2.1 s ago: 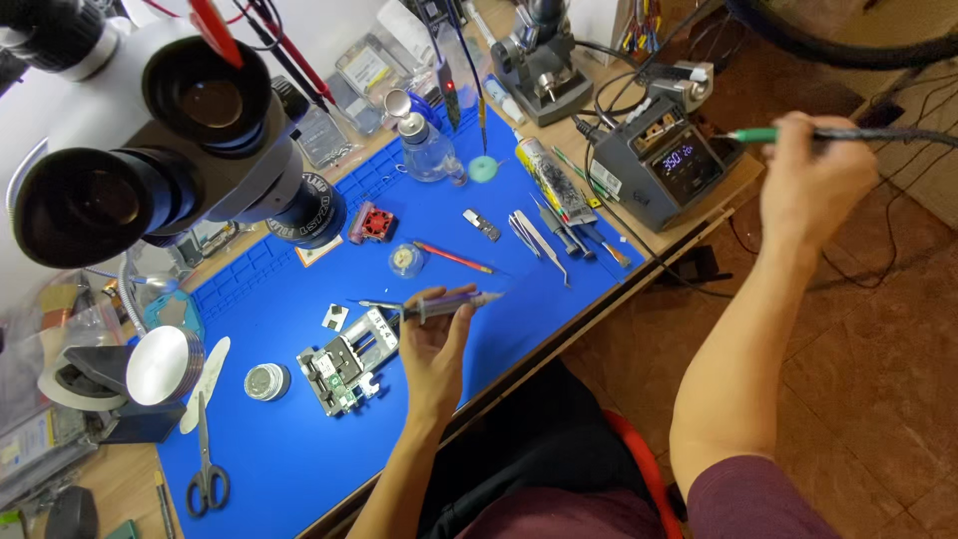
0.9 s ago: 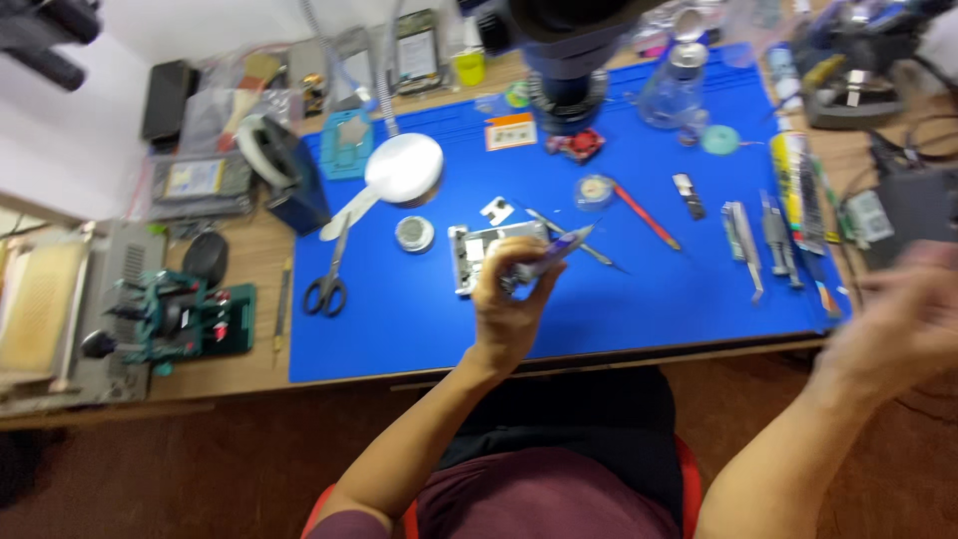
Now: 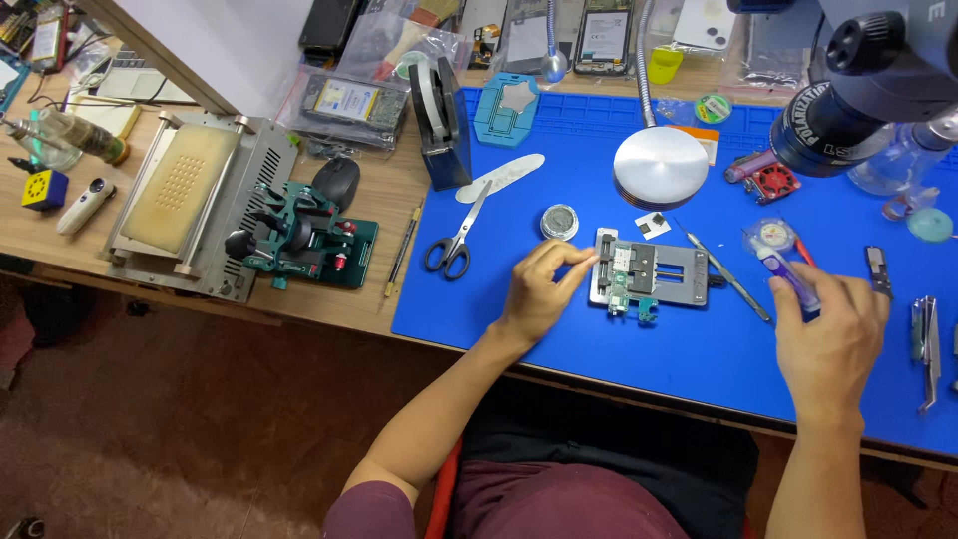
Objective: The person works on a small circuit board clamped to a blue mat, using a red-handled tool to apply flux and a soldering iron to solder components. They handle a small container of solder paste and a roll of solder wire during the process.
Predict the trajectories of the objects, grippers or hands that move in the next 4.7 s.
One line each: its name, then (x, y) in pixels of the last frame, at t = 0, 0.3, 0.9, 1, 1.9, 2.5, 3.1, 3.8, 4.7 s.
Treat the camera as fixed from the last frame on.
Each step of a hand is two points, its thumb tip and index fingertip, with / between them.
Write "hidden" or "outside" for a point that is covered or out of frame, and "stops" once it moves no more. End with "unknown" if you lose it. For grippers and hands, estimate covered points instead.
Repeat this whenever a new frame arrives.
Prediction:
purple flux syringe: (787, 279) (780, 272) (778, 263) (777, 261) (766, 258) stops
small clear purplish bottle: (909, 202) (909, 202) (909, 202) (909, 202) (909, 202) (822, 242) (653, 279) (655, 276) hidden
left hand: (596, 265)/(592, 261) (553, 239)/(561, 245) (559, 237)/(564, 231) (559, 238)/(564, 232) (573, 239)/(577, 235) (573, 242)/(581, 237) (573, 243)/(580, 239) (572, 246)/(580, 241) (572, 251)/(577, 240)
right hand: (779, 282)/(797, 266) (781, 280)/(791, 267) (776, 275)/(794, 266) (780, 274)/(797, 265) (826, 274)/(828, 273) (809, 244)/(837, 225) (665, 279)/(658, 260) (665, 277)/(660, 264) (675, 207)/(684, 178)

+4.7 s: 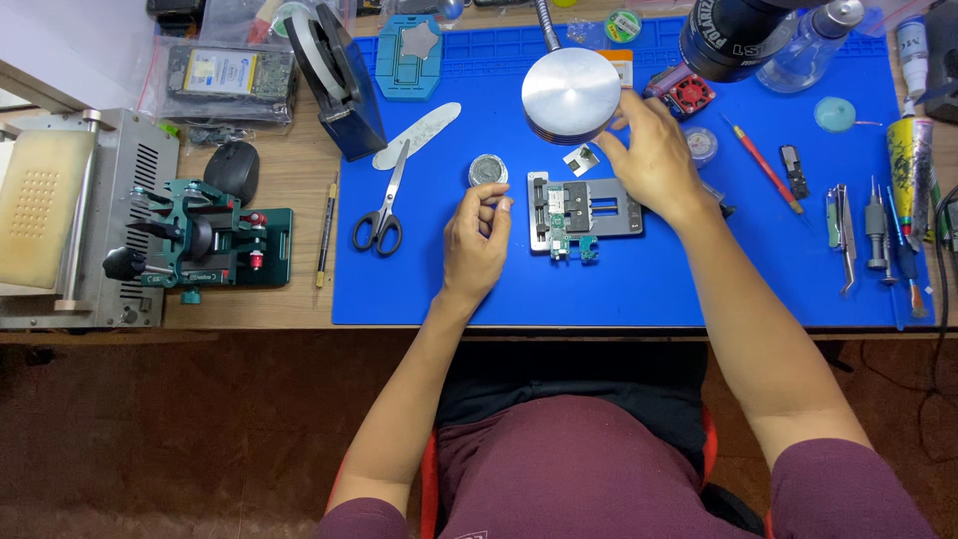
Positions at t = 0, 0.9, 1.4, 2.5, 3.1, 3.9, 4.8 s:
left hand: (504, 203)/(507, 190) (511, 210)/(508, 210) (498, 205)/(509, 190) (509, 204)/(519, 196) (514, 206)/(525, 202) (522, 209)/(532, 204) (524, 213)/(529, 207)
right hand: (600, 138)/(604, 105) (654, 138)/(651, 130) (672, 149)/(662, 180) (731, 153)/(725, 146) (693, 179)/(695, 182) (672, 188)/(671, 187) (666, 185)/(668, 187)

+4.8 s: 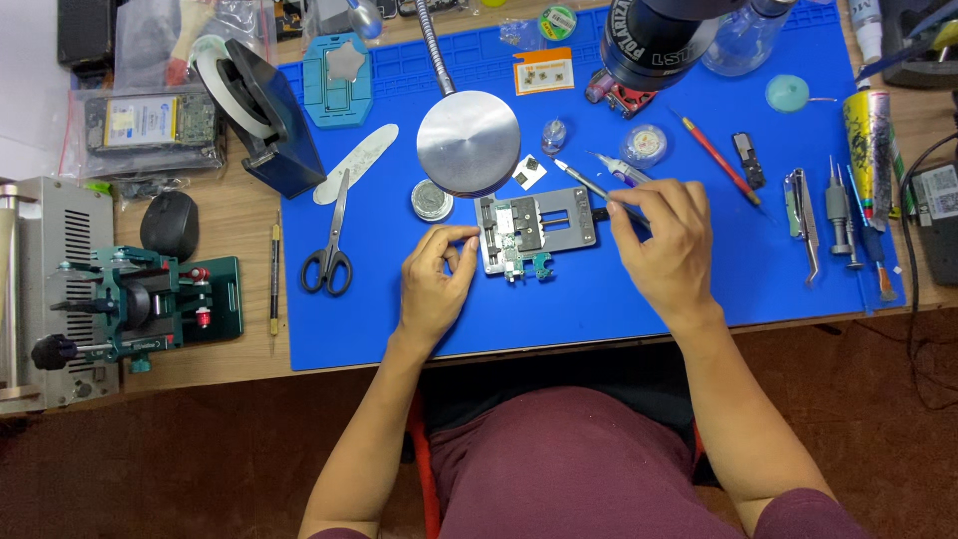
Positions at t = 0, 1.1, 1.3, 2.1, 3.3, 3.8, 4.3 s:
red-handled double-ended tool: (720, 160) (720, 160) (720, 160) (720, 160) (773, 183) (620, 219) (609, 235)
right hand: (612, 200)/(614, 202) (550, 154)/(568, 118) (539, 179)/(545, 161) (528, 142)/(539, 91) (757, 184)/(751, 164) (578, 213)/(595, 212) (569, 236)/(567, 229)

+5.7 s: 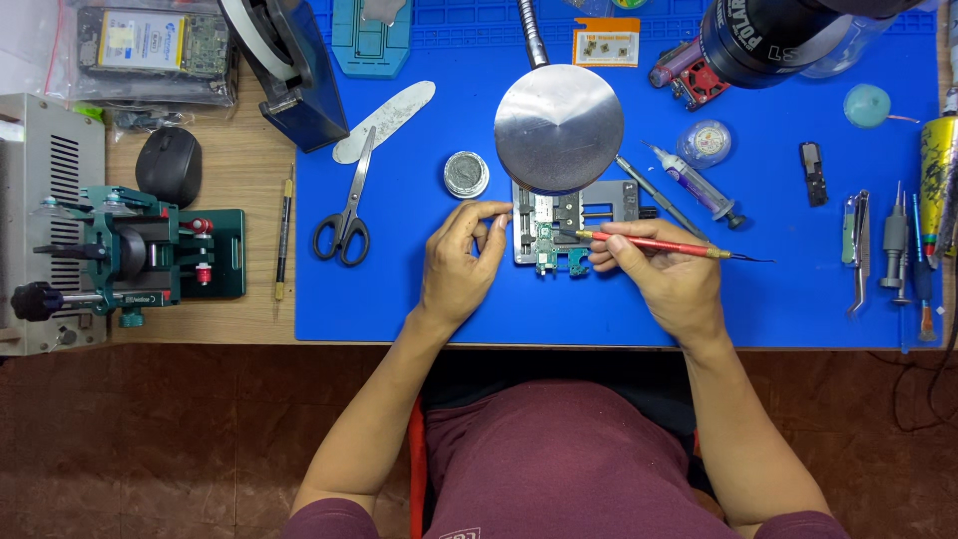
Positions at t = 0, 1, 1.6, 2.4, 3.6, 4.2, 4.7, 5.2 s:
red-handled double-ended tool: (653, 244) (647, 243) (649, 240) (645, 238) (647, 227) (672, 230) (654, 290) (645, 299)
right hand: (611, 236)/(605, 221) (603, 236)/(597, 224) (607, 232)/(599, 222) (602, 232)/(595, 224) (599, 225)/(588, 219) (637, 224)/(624, 218) (604, 262)/(613, 260) (609, 270)/(609, 272)

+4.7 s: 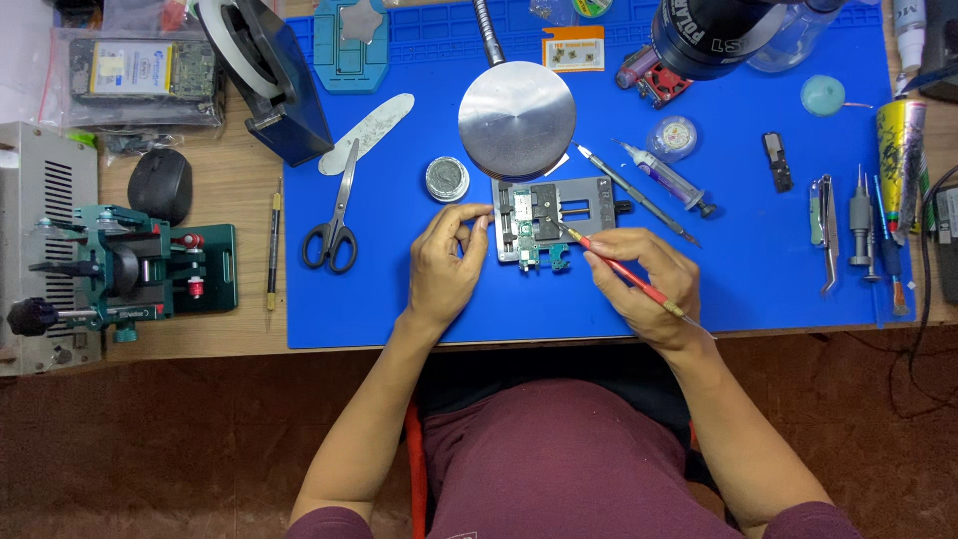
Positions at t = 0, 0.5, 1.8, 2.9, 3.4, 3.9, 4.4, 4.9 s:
red-handled double-ended tool: (627, 275) (619, 283) (627, 240) (621, 233) (620, 231) (622, 228) (621, 253) (619, 254)
right hand: (581, 253)/(588, 250) (586, 260)/(584, 262) (579, 231)/(579, 222) (575, 225)/(574, 219) (573, 226)/(572, 220) (574, 226)/(572, 220) (574, 245)/(574, 230) (572, 245)/(571, 233)

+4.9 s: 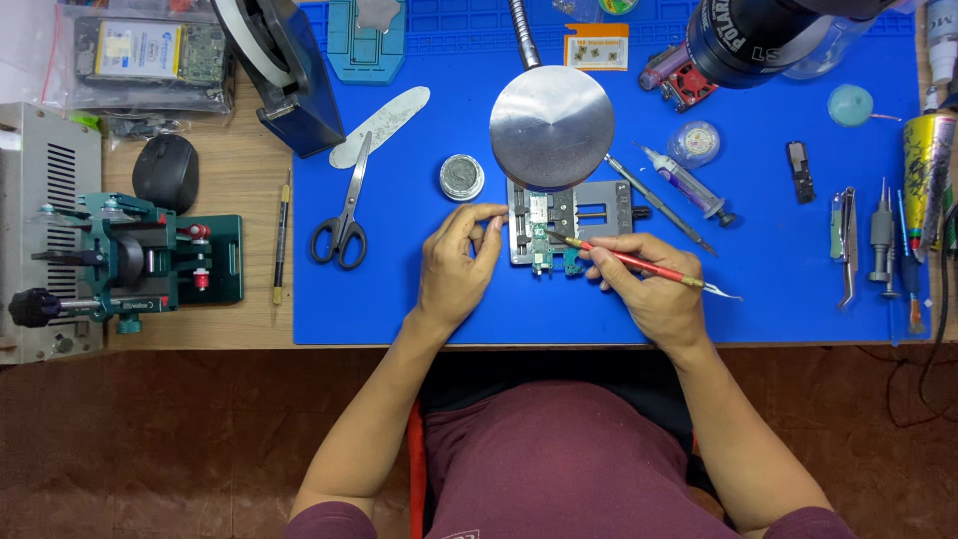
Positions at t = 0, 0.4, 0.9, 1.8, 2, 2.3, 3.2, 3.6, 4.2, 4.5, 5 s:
red-handled double-ended tool: (638, 262) (634, 262) (633, 264) (632, 268) (633, 269) (632, 268) (628, 260) (672, 258) (616, 284) (626, 253) (620, 212)
right hand: (589, 250)/(588, 239) (584, 252)/(583, 239) (584, 251)/(584, 237) (583, 249)/(586, 242) (583, 249)/(587, 240) (583, 248)/(587, 239) (578, 246)/(580, 234) (623, 238)/(616, 230) (603, 276)/(580, 241) (625, 254)/(623, 241) (583, 218)/(586, 213)

